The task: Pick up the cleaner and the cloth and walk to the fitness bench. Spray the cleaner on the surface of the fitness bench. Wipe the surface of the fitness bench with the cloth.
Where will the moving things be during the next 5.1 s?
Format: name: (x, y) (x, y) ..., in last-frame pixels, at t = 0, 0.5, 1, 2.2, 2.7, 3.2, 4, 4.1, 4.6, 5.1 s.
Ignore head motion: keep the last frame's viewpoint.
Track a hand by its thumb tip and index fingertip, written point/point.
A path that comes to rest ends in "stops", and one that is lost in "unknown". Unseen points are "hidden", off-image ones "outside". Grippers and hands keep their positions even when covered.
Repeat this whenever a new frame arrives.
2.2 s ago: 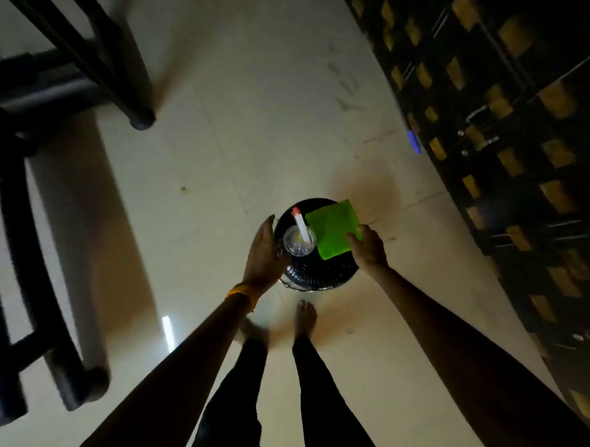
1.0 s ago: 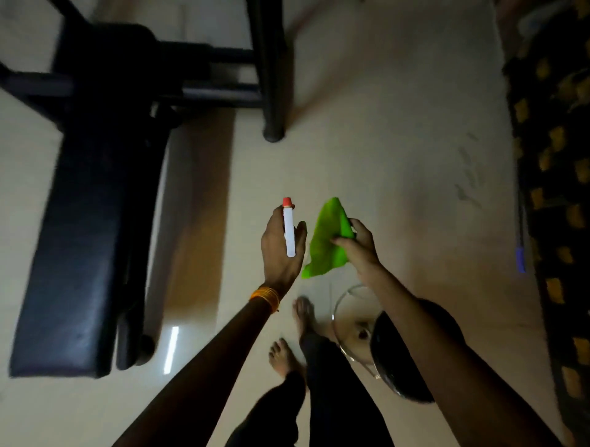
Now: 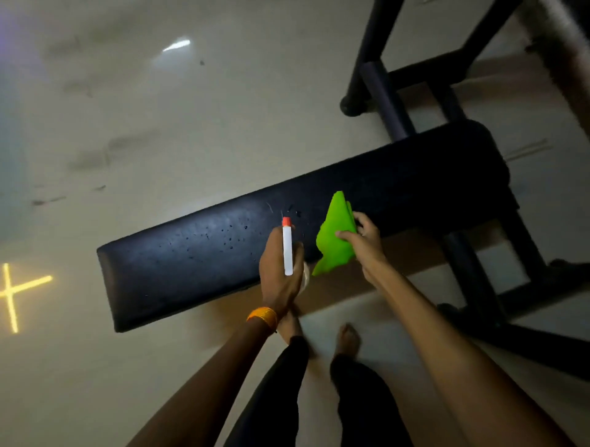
clear spray bottle with white and red trigger head: (289, 258) (285, 243) (250, 268) (244, 296) (271, 291) (288, 282) (295, 236) (298, 226) (318, 201) (326, 198)
green cleaning cloth: (335, 235) (329, 208) (330, 197) (330, 197) (330, 197) (330, 197) (328, 214) (330, 205) (345, 196) (306, 243)
left hand: (297, 244)/(294, 238) (288, 221)/(281, 216) (239, 243)/(234, 246) (227, 280)/(232, 294) (257, 269)/(260, 284) (277, 257)/(279, 272) (291, 206)/(292, 217) (296, 194)/(296, 204) (328, 189)/(296, 170) (315, 266)/(305, 252)
right hand: (336, 239)/(342, 222) (354, 213)/(356, 201) (258, 245)/(244, 223) (245, 259)/(230, 232) (268, 245)/(253, 218) (288, 235)/(277, 208) (326, 205)/(330, 196) (330, 196)/(336, 188) (339, 190)/(346, 183) (296, 242)/(301, 240)

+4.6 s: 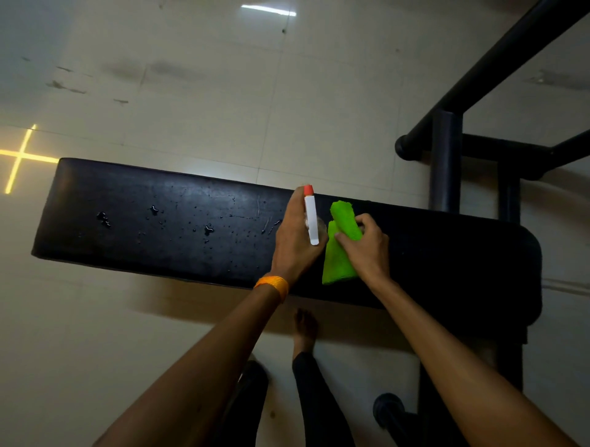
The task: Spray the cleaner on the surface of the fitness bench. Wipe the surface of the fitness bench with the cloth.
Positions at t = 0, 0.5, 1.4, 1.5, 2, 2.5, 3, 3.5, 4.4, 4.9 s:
green cleaning cloth: (341, 243) (268, 273) (174, 237) (165, 227) (153, 221) (168, 221) (152, 212) (162, 238) (164, 228) (204, 212)
left hand: (325, 226)/(301, 187) (262, 306)/(261, 284) (156, 225)/(169, 245) (140, 208)/(159, 228) (101, 185)/(105, 181) (95, 201)/(96, 177) stops
right hand: (338, 233)/(350, 229) (257, 266)/(265, 267) (187, 244)/(184, 234) (182, 236)/(178, 212) (151, 289)/(152, 275) (141, 206)/(149, 182) (127, 190)/(141, 169) (136, 239)/(147, 214) (143, 218)/(149, 195) (183, 192)/(201, 174)

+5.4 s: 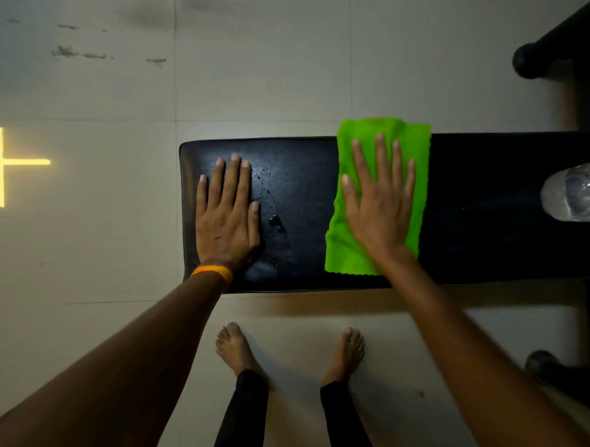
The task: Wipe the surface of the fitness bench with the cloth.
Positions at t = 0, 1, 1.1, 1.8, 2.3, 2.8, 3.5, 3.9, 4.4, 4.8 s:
green cleaning cloth: (379, 197) (337, 209) (353, 209) (320, 228) (248, 213) (230, 223) (298, 224) (329, 223) (368, 221) (371, 221)
left hand: (253, 201)/(239, 161) (253, 199)/(241, 162) (253, 200)/(240, 162) (346, 224)/(330, 183) (273, 198)/(252, 155) (251, 205)/(215, 169) (335, 220)/(319, 179) (365, 221)/(350, 180) (405, 198)/(389, 158) (315, 189)/(299, 152)
right hand: (350, 175)/(364, 143) (301, 207)/(302, 167) (317, 195)/(334, 159) (369, 194)/(383, 161) (340, 204)/(350, 168) (340, 203)/(352, 168) (365, 215)/(375, 182) (407, 211)/(415, 179) (431, 206)/(438, 176) (333, 207)/(344, 168)

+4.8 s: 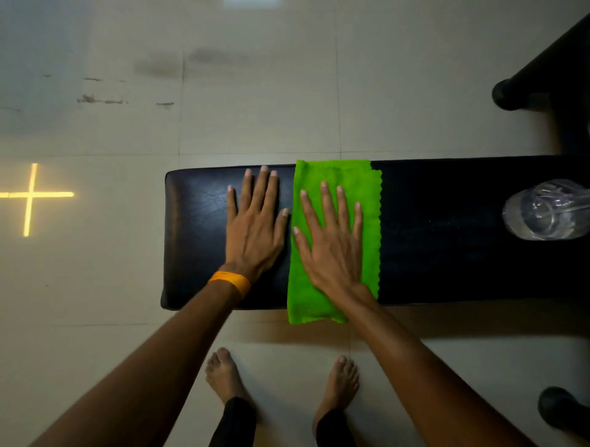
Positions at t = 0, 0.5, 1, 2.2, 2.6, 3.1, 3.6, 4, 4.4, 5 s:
green cleaning cloth: (336, 240) (345, 227) (434, 236) (445, 219) (434, 247) (430, 241) (402, 238) (322, 233) (312, 251) (430, 231)
left hand: (283, 210)/(271, 177) (284, 212)/(272, 177) (356, 215)/(356, 178) (361, 211)/(362, 172) (362, 211)/(363, 171) (368, 210)/(363, 172) (262, 236)/(248, 200) (246, 236)/(233, 201) (247, 238)/(233, 202) (333, 235)/(325, 195)
right hand: (299, 226)/(310, 191) (308, 224)/(306, 189) (407, 210)/(421, 178) (406, 202)/(426, 174) (395, 247)/(412, 217) (389, 239)/(399, 203) (371, 226)/(382, 191) (292, 228)/(296, 193) (291, 264)/(295, 229) (412, 205)/(436, 179)

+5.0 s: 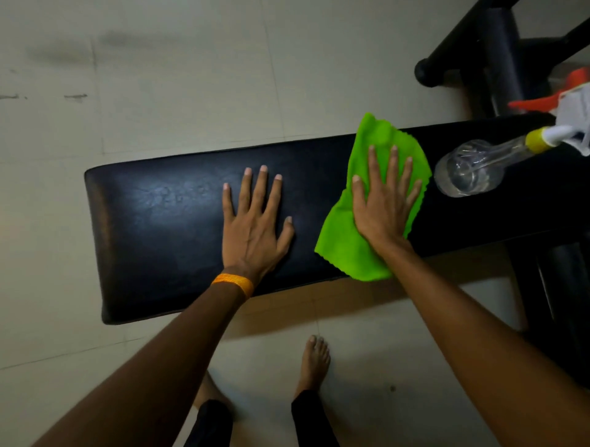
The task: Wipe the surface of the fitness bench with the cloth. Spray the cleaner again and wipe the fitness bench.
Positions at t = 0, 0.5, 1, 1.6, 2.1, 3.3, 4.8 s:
clear spray bottle with white and red trigger head: (504, 156) (504, 156) (504, 156) (495, 151) (531, 216) (535, 244) outside
green cleaning cloth: (376, 200) (373, 204) (379, 210) (382, 210) (379, 208) (363, 200) (363, 200)
left hand: (287, 217)/(273, 177) (285, 218)/(273, 176) (289, 218)/(272, 180) (420, 197)/(388, 171) (432, 194)/(406, 162) (465, 186)/(440, 155) (541, 187)/(520, 138)
right hand: (358, 179)/(376, 152) (339, 199)/(354, 166) (364, 207)/(371, 180) (504, 136)/(518, 138) (557, 174)/(547, 167) (556, 203)/(564, 214) outside

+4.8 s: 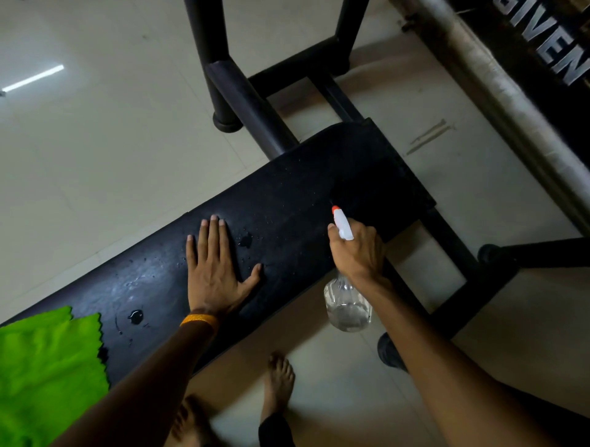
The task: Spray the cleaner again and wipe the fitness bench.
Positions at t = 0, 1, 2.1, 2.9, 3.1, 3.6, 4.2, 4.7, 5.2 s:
clear spray bottle with white and red trigger head: (347, 277) (141, 374) outside outside outside outside hidden hidden hidden
green cleaning cloth: (48, 380) (68, 383) (35, 411) (183, 315) (269, 258) (288, 229) (313, 217) (304, 238) (305, 252)
left hand: (261, 262)/(219, 223) (59, 393)/(33, 355) outside (105, 353)/(103, 339) (184, 259)/(189, 246) (226, 237)/(213, 211) (227, 244)/(212, 213) stops
right hand: (331, 223)/(334, 224) (55, 379)/(76, 367) outside (199, 321)/(197, 315) (286, 248)/(270, 240) (284, 256)/(285, 232) (276, 195)/(290, 171) (265, 227)/(275, 198) (273, 256)/(284, 225)

